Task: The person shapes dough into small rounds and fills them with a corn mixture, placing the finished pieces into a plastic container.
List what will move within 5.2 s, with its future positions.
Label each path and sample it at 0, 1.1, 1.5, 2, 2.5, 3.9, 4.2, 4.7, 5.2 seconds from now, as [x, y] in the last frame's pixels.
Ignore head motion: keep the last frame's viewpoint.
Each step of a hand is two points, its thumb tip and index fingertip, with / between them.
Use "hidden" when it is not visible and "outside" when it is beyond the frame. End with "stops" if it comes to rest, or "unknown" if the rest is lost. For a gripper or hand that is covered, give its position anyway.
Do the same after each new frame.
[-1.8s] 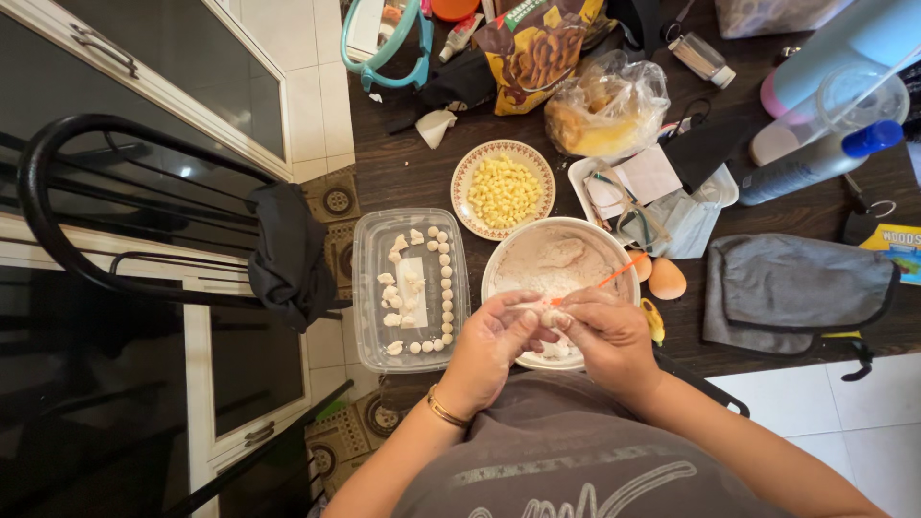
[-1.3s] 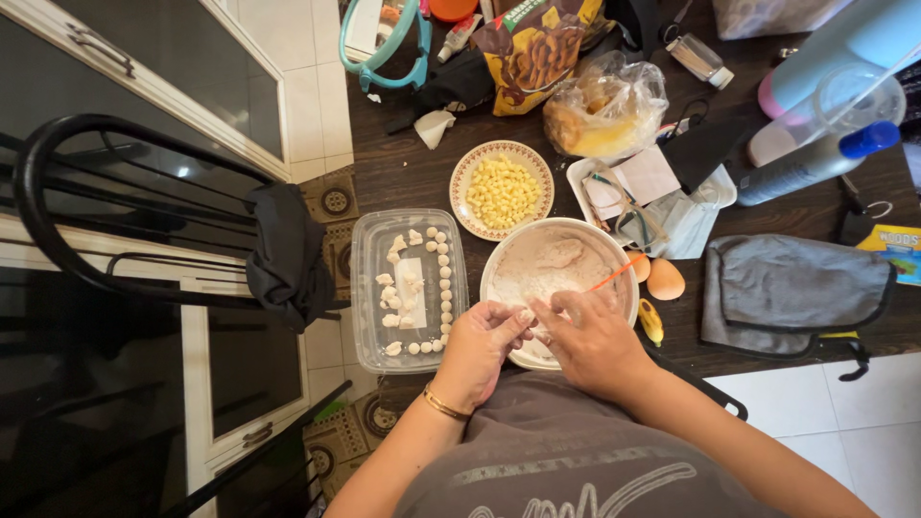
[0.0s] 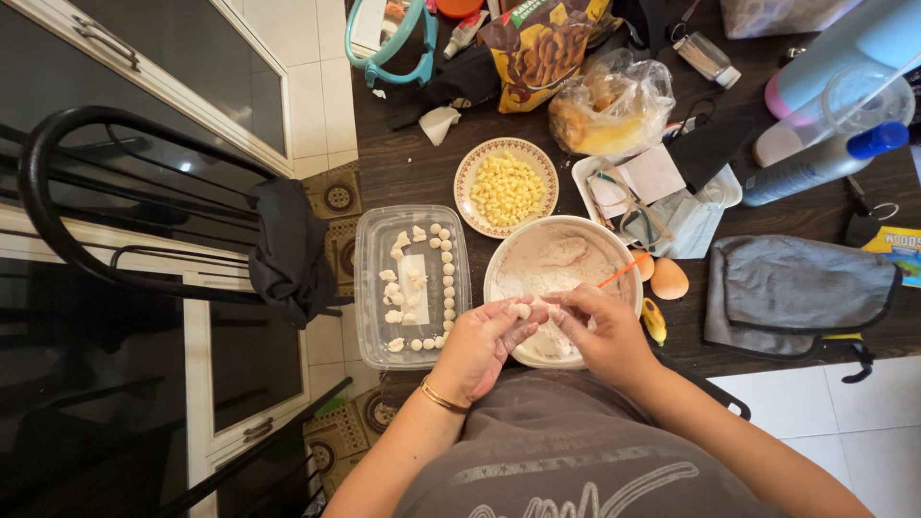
small dough ball: [524, 309] [524, 313] [529, 312] [541, 323] [522, 314] [491, 306] [487, 304] [473, 306] [423, 272]
left hand: [510, 306]/[528, 311] [516, 312]/[534, 302] [517, 309]/[529, 305] [529, 320]/[535, 327] [519, 314]/[529, 307] [480, 302]/[500, 310] [477, 303]/[492, 305] [461, 301]/[479, 298] [427, 267]/[433, 260]
right hand: [554, 317]/[546, 301] [582, 298]/[565, 286] [559, 319]/[547, 305] [556, 321]/[554, 315] [573, 301]/[562, 289] [559, 307]/[547, 299] stops

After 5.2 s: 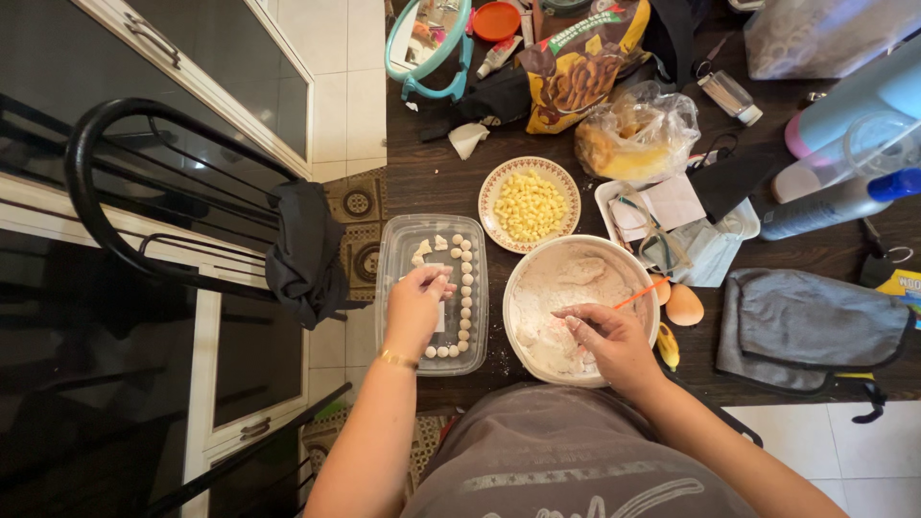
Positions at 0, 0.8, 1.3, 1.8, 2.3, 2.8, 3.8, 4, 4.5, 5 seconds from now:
small dough ball: [437, 279] [453, 266] stops
small dough piece: hidden hidden hidden hidden hidden [446, 298] [545, 322] stops
left hand: [442, 274]/[449, 268] [435, 275]/[440, 258] [431, 302]/[430, 286] [439, 297]/[432, 289] [434, 295]/[431, 284] [437, 300]/[426, 288] [541, 329]/[538, 310] [535, 324]/[531, 316] [539, 330]/[537, 327] [525, 311]/[541, 319]
right hand: [572, 325]/[560, 317] [563, 330]/[553, 321] [541, 334]/[568, 333] [533, 342]/[538, 322] [549, 348]/[551, 330] [524, 327]/[520, 312] [552, 324]/[547, 322] [563, 332]/[550, 323] [551, 333]/[553, 333] [574, 323]/[575, 316]

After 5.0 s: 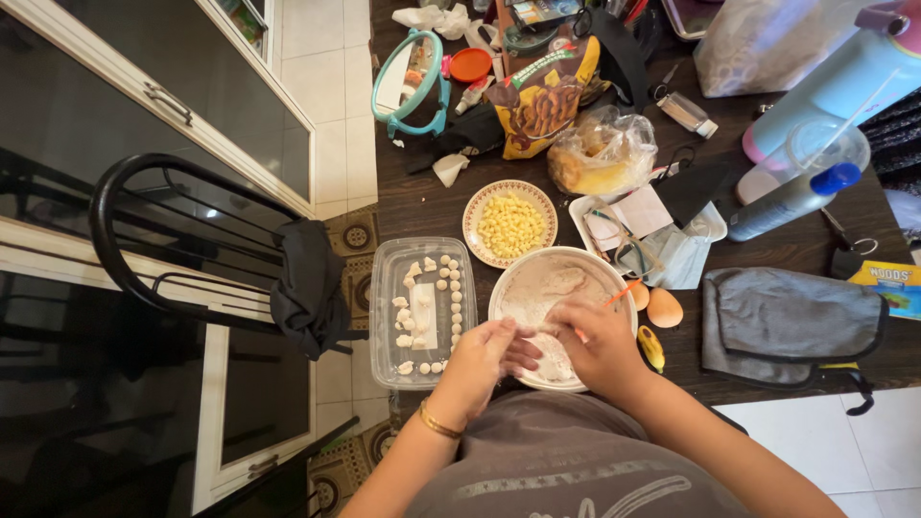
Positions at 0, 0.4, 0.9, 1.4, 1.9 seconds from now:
small dough piece: [524, 332] [518, 326] [536, 333] [555, 309] [504, 325]
left hand: [508, 322]/[525, 329] [511, 327]/[520, 333] [527, 337]/[526, 343] [502, 320]/[519, 310] [498, 325]/[498, 314]
right hand: [554, 330]/[554, 323] [560, 328]/[556, 307] [542, 330]/[538, 334] [559, 308]/[550, 316] [542, 370]/[520, 330]

